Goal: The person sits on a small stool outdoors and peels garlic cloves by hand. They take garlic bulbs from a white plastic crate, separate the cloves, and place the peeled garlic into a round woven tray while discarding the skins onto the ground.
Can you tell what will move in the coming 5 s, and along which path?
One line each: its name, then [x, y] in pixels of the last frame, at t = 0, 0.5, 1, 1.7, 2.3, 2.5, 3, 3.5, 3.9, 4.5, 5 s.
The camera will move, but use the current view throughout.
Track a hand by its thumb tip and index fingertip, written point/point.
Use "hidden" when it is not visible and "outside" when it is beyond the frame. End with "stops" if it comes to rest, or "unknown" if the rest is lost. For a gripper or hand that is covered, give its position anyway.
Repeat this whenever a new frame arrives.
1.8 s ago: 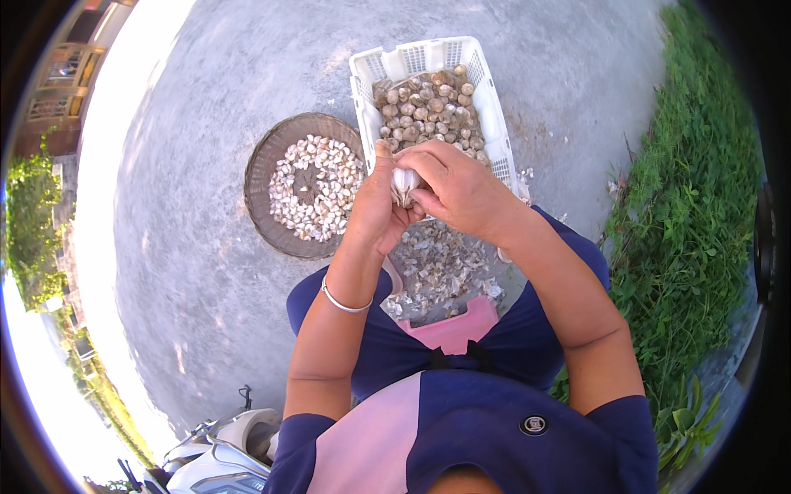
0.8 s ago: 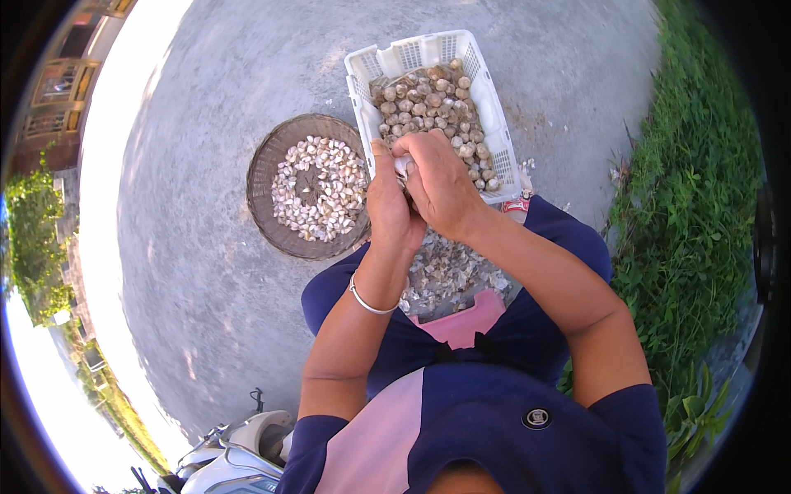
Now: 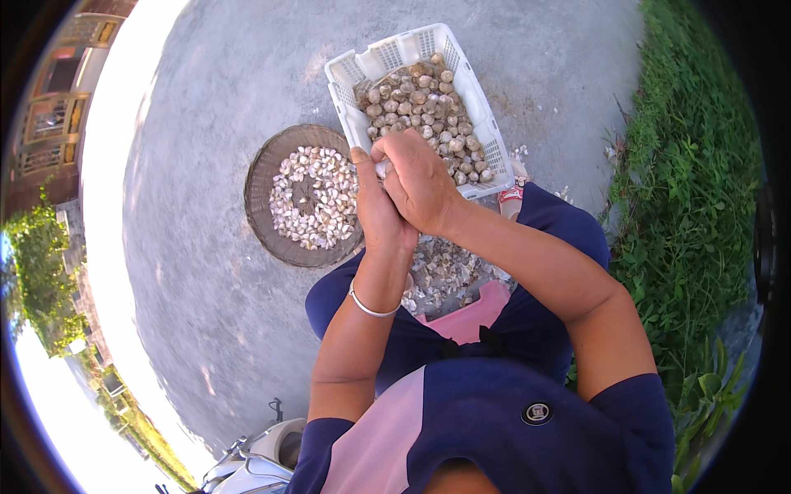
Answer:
garlic bulb: [384, 170] [380, 173] [383, 173] [383, 177] [379, 178] [370, 179] [369, 177] [412, 206] [404, 180] [389, 180] [382, 174]
yellowish garlic clove: hidden hidden hidden hidden [401, 127] [395, 143] [396, 147] [414, 120] [410, 138] [395, 145] [404, 134]
left hand: [353, 157]/[390, 145] [343, 154]/[385, 138] [340, 144]/[393, 128] [339, 144]/[394, 137] [331, 144]/[391, 120] [324, 144]/[387, 123] [323, 147]/[379, 152] [403, 156]/[425, 157] [371, 143]/[392, 116] [353, 144]/[385, 121] [341, 142]/[394, 124]
right hand: [395, 167]/[382, 159] [391, 149]/[378, 146] [391, 147]/[379, 148] [395, 155]/[381, 145] [416, 129]/[392, 125] [411, 137]/[388, 136] [406, 140]/[383, 142] [433, 113]/[400, 113] [426, 131]/[401, 133] [410, 138]/[387, 137] [414, 131]/[394, 130]

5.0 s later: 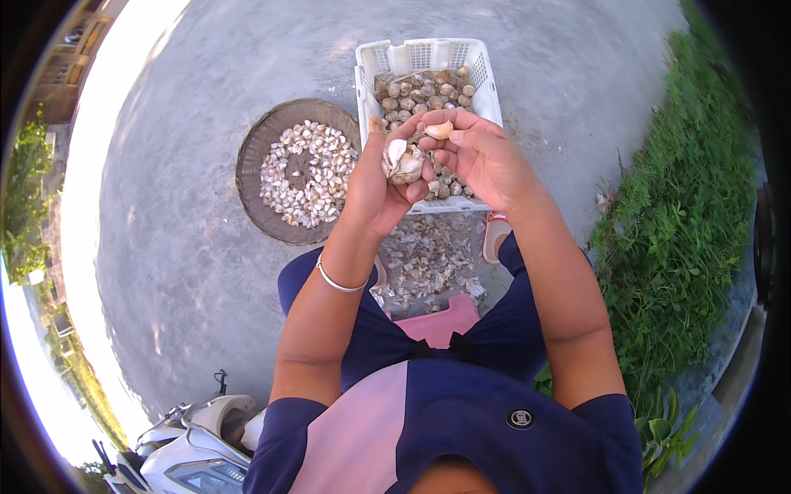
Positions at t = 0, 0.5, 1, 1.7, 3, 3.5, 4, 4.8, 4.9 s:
garlic bulb: [403, 162] [439, 268] [407, 164] [412, 178] [412, 165] [415, 168] [413, 173] [408, 163] [409, 163]
yellowish garlic clove: [439, 130] [379, 161] hidden hidden hidden hidden hidden hidden hidden
left hand: [374, 120]/[426, 118] [472, 239]/[479, 271] [374, 127]/[423, 136] [390, 130]/[425, 159] [376, 126]/[428, 127] [381, 126]/[430, 130] [380, 129]/[425, 158] [379, 124]/[422, 129] [380, 124]/[421, 128]
right hand: [449, 130]/[430, 123] [416, 166]/[411, 155] [430, 134]/[423, 138] [410, 165]/[416, 159] [419, 160]/[411, 147] [429, 167]/[414, 149] [431, 167]/[410, 151] [418, 165]/[407, 144] [416, 168]/[405, 145]

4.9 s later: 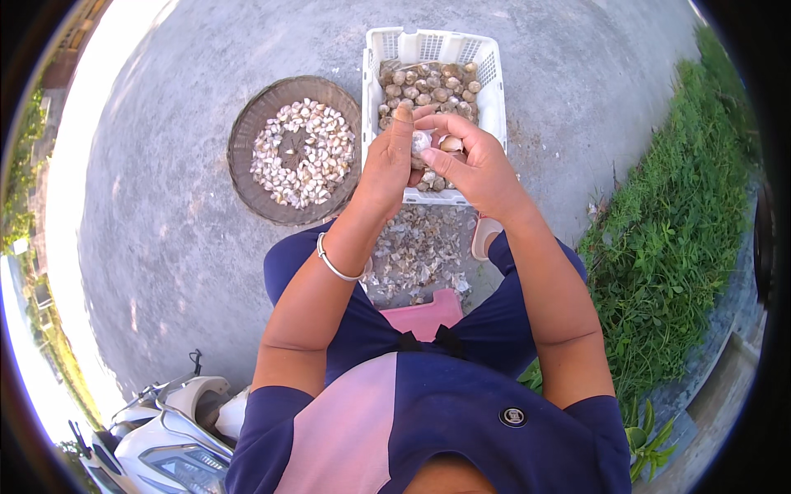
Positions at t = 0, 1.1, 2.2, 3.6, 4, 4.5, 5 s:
garlic bulb: [420, 148] [422, 148] [415, 166] [444, 255] [443, 225] [437, 149] [453, 122]
cream garlic clove: [451, 144] [447, 149] [428, 144] hidden hidden [222, 255] [222, 255]
left hand: [396, 105]/[434, 116] [397, 106]/[438, 126] [394, 112]/[429, 153] [479, 214]/[482, 260] [456, 177]/[472, 230] [403, 104]/[455, 126] [426, 113]/[443, 115]
right hand: [429, 153]/[420, 129] [423, 159]/[419, 129] [431, 146]/[416, 146] [444, 150]/[441, 146] [446, 112]/[431, 103] [446, 156]/[441, 131] [454, 130]/[450, 106]

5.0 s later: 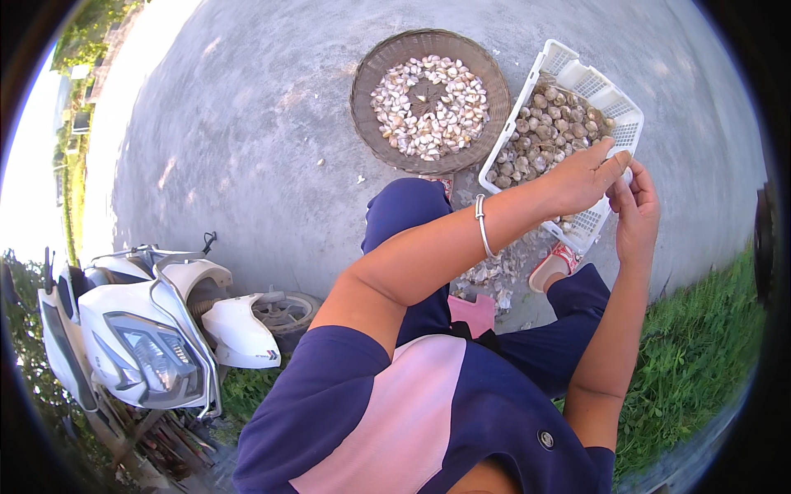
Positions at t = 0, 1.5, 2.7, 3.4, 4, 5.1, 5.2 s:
garlic bulb: [622, 172] [626, 199] [616, 195] [588, 183] [601, 157] [606, 162] [606, 163]
cream garlic clove: [320, 162] [324, 163] [352, 148] hidden hidden hidden hidden
left hand: [619, 154]/[616, 160] [333, 169]/[324, 167] [360, 147]/[356, 146] [586, 136]/[587, 160] [606, 135]/[605, 103] [619, 147]/[608, 127] [623, 147]/[610, 128]
right hand: [617, 178]/[620, 156] [631, 193]/[629, 188] [619, 193]/[620, 180] [585, 204]/[614, 173] [611, 175]/[603, 165] [615, 177]/[610, 166] [617, 176]/[611, 161]

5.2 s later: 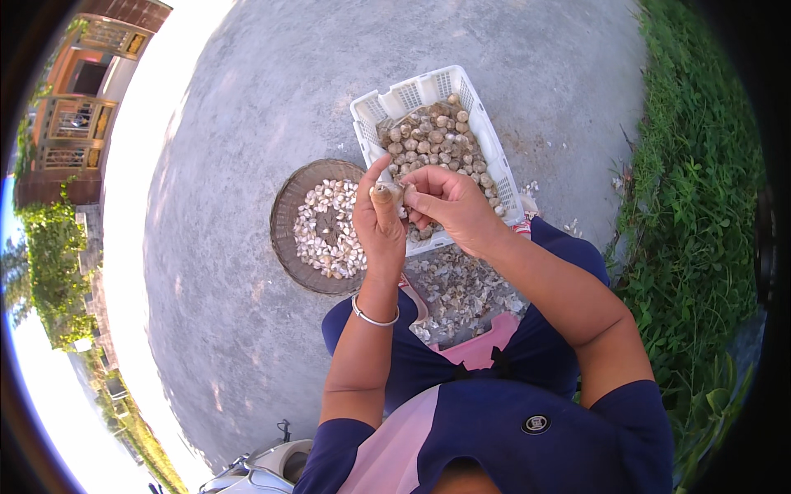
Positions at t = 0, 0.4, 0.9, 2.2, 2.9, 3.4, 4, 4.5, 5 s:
garlic bulb: [394, 198] [391, 201] [403, 205] [394, 221] [392, 224] [391, 221] [393, 224] [398, 216] [405, 219]
left hand: [376, 186]/[385, 161] [355, 183]/[402, 164] [369, 191]/[403, 168] [349, 186]/[390, 167] [350, 189]/[398, 176] [349, 188]/[401, 177] [357, 190]/[405, 180] [360, 182]/[411, 176] [383, 183]/[405, 168]
right hand: [410, 195]/[401, 188] [428, 204]/[414, 198] [413, 207]/[402, 190] [409, 230]/[399, 209] [407, 232]/[398, 211] [402, 228]/[392, 210] [399, 216]/[395, 212] [402, 208]/[397, 206] [406, 195]/[405, 197]

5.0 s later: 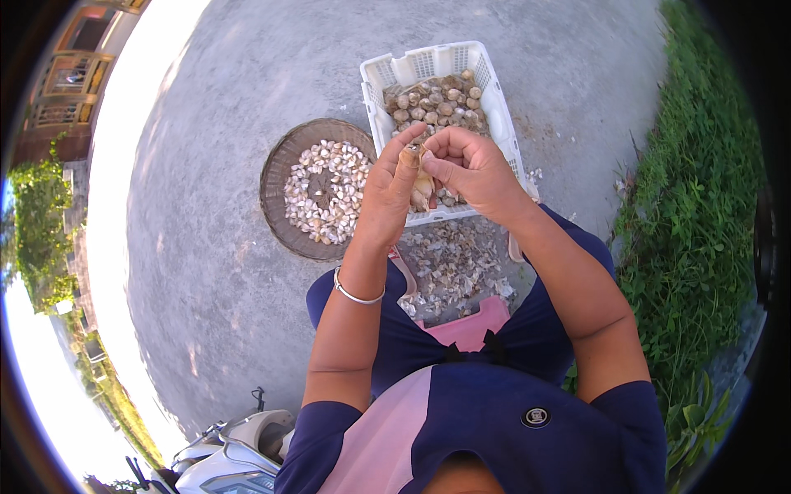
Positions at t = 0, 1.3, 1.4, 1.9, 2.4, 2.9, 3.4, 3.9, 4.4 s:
garlic bulb: [421, 185] [423, 188] [419, 188] [425, 196] [436, 198] [432, 184] [434, 179] [439, 179] [429, 186]
pale garlic clove: hidden [451, 177] [441, 182] [461, 174] [481, 167] [499, 161] [475, 175] [482, 172] hidden
left hand: [404, 142]/[424, 131] [415, 147]/[431, 140] [413, 150]/[426, 143] [409, 150]/[444, 157] [427, 161]/[454, 169] [407, 145]/[448, 147] [403, 138]/[445, 128] [413, 141]/[451, 135] [403, 148]/[429, 132]
right hand: [427, 159]/[424, 161] [422, 184]/[429, 177] [419, 185]/[428, 179] [555, 163]/[554, 163] [579, 204]/[580, 203] [477, 167]/[468, 161] [447, 193]/[442, 172] [456, 182]/[450, 159] [440, 180]/[433, 166]

